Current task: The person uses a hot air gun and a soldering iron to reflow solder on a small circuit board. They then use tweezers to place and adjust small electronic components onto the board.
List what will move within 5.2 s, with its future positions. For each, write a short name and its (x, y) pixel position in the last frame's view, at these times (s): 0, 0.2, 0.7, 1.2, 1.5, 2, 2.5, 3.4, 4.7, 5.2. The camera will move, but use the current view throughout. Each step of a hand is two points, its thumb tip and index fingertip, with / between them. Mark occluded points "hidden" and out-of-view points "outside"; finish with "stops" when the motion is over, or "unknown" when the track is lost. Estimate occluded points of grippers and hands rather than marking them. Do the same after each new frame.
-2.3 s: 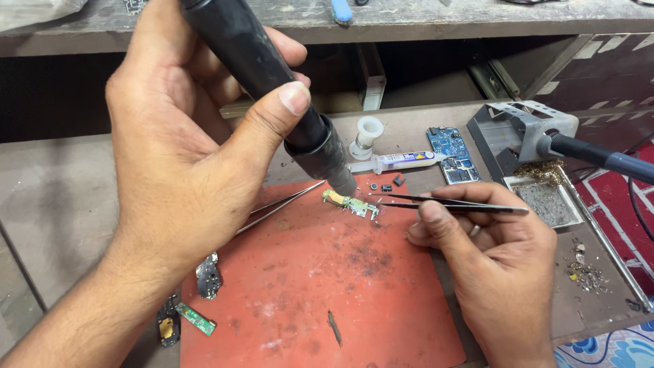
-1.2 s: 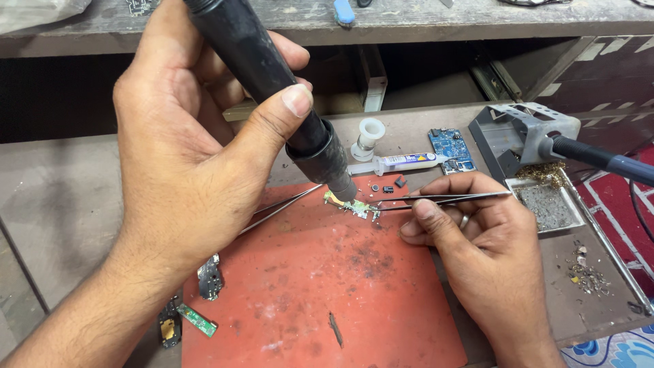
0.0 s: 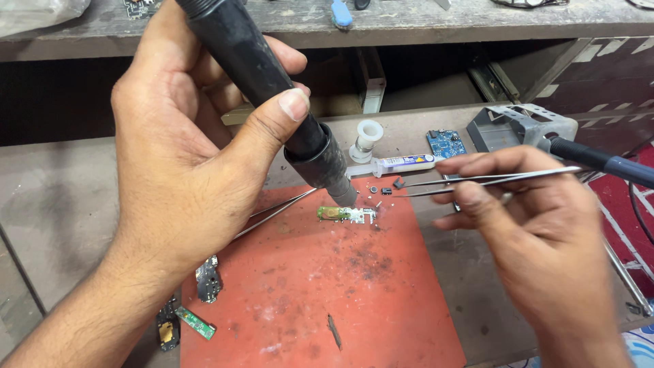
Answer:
black hot air gun: (271, 92) (274, 91) (290, 98) (293, 94) (294, 79) (439, 10) outside outside outside outside
dark metal tweezers: (488, 181) (496, 191) (474, 241) (419, 223) (420, 237) stops
blue soldering iron: (607, 164) (607, 164) (607, 164) (607, 164) (607, 164) (653, 167) outside outside outside outside
left hand: (298, 93)/(258, 14) (302, 93)/(257, 9) (318, 108)/outside (324, 112)/(274, 3) (340, 102)/outside (489, 34)/outside outside (542, 24)/outside (551, 16)/outside (550, 24)/outside
right hand: (467, 185)/(467, 170) (468, 203)/(470, 183) (455, 229)/(469, 220) (414, 252)/(424, 228) (497, 224)/(511, 214) (598, 158)/(622, 141) outside (604, 181)/(615, 154) (603, 181)/(610, 158) (617, 173)/(632, 146)

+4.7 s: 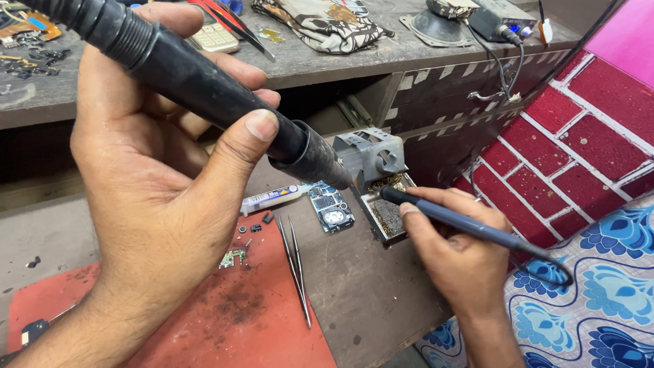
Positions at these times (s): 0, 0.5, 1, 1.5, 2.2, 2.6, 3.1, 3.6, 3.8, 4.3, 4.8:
black hot air gun: (221, 100) (221, 104) (225, 103) (231, 100) (14, 93) outside outside outside outside outside outside
blue soldering iron: (439, 214) (443, 212) (450, 213) (465, 219) (405, 231) (331, 240) (272, 276) (261, 277) (257, 279) (255, 281) (251, 282)
left hand: (265, 119)/(187, 22) (268, 124)/(192, 27) (272, 123)/(196, 24) (278, 116)/(202, 19) (67, 111)/outside (15, 172)/outside (5, 193)/outside outside outside outside outside
right hand: (409, 209)/(412, 189) (414, 201)/(419, 180) (417, 208)/(419, 189) (433, 214)/(433, 201) (395, 208)/(372, 205) (289, 251)/(285, 237) (240, 279)/(235, 256) (231, 281)/(226, 257) (227, 284)/(222, 259) (224, 286)/(222, 262) (220, 287)/(218, 261)

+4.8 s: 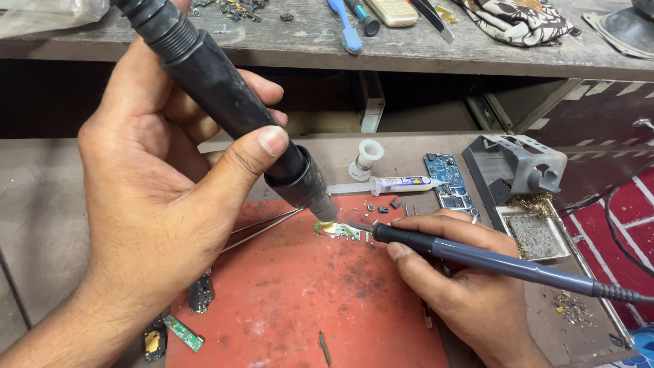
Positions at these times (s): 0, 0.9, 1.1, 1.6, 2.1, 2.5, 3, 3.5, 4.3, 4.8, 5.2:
black hot air gun: (238, 110) (236, 111) (236, 111) (236, 111) (233, 111) (233, 111) (231, 112) (231, 111) (232, 114) (254, 129) (250, 125)
blue soldering iron: (465, 255) (457, 256) (458, 256) (456, 255) (455, 256) (454, 256) (456, 255) (457, 256) (493, 256) (479, 271) (476, 270)
left hand: (276, 132)/(209, 15) (274, 133)/outside (272, 136)/(193, 3) (274, 135)/outside (272, 134)/outside (272, 133)/outside (269, 139)/(181, 1) (269, 139)/(181, 1) (272, 140)/(185, 2) (292, 157)/(203, 12) (287, 153)/(200, 10)
right hand: (395, 250)/(393, 224) (388, 251)/(384, 230) (388, 251)/(384, 228) (388, 252)/(384, 229) (388, 252)/(384, 229) (387, 253)/(383, 230) (388, 252)/(384, 229) (388, 251)/(386, 228) (422, 242)/(422, 223) (405, 265)/(398, 245) (403, 262)/(398, 245)

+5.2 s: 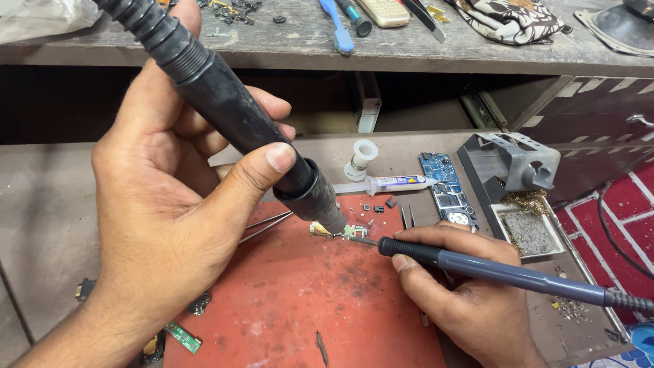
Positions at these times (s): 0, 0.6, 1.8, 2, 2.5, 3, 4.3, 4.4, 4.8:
black hot air gun: (245, 125) (246, 124) (249, 125) (249, 126) (250, 126) (249, 126) (224, 106) (214, 103) (216, 100)
blue soldering iron: (472, 267) (472, 265) (479, 268) (479, 268) (475, 266) (483, 265) (468, 264) (456, 261) (434, 254)
left hand: (283, 152)/(193, 10) (283, 150)/(193, 7) (284, 151)/(198, 12) (284, 150)/(200, 12) (286, 152)/(200, 13) (284, 150)/(200, 12) (262, 130)/(193, 4) (257, 125)/(203, 12) (256, 123)/(205, 10)
right hand: (400, 260)/(395, 243) (399, 257)/(394, 241) (407, 261)/(399, 244) (406, 261)/(400, 244) (402, 258)/(395, 243) (413, 258)/(409, 240) (398, 260)/(397, 240) (387, 258)/(386, 240) (368, 252)/(368, 235)

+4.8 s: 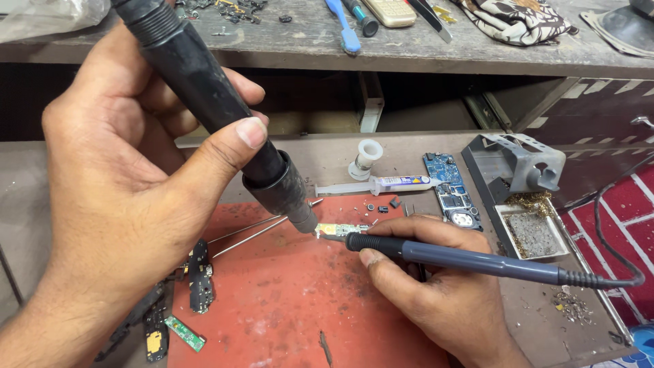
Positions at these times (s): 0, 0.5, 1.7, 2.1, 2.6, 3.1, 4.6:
black hot air gun: (217, 102) (219, 106) (215, 101) (215, 104) (226, 110) (226, 111) (237, 114)
blue soldering iron: (435, 256) (433, 257) (433, 258) (433, 261) (453, 263) (451, 264) (486, 257)
left hand: (257, 125)/(206, 12) (257, 127)/(213, 33) (252, 126)/outside (256, 126)/outside (261, 132)/outside (259, 135)/(187, 0) (276, 139)/(184, 3)
right hand: (369, 254)/(369, 236) (367, 255)/(365, 237) (368, 255)/(366, 234) (368, 258)/(367, 240) (389, 261)/(387, 242) (387, 261)/(385, 242) (417, 245)/(416, 229)

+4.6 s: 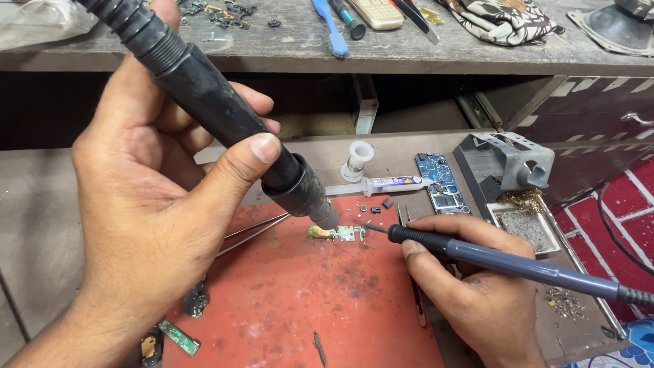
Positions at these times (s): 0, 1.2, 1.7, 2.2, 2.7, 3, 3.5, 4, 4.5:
black hot air gun: (230, 118) (250, 136) (250, 136) (252, 138) (251, 138) (251, 139) (249, 138) (244, 132) (245, 132)
left hand: (270, 141)/(175, 7) (286, 159)/(196, 26) (288, 161)/(196, 29) (292, 163)/(199, 28) (288, 161)/(200, 30) (290, 164)/(198, 30) (286, 162)/(198, 31) (281, 157)/(190, 23) (281, 159)/(188, 29)
right hand: (412, 245)/(412, 229) (416, 256)/(413, 242) (411, 254)/(407, 240) (412, 258)/(409, 246) (412, 252)/(410, 239) (413, 252)/(411, 241) (411, 251)/(411, 240) (406, 252)/(404, 241) (405, 253)/(403, 242)

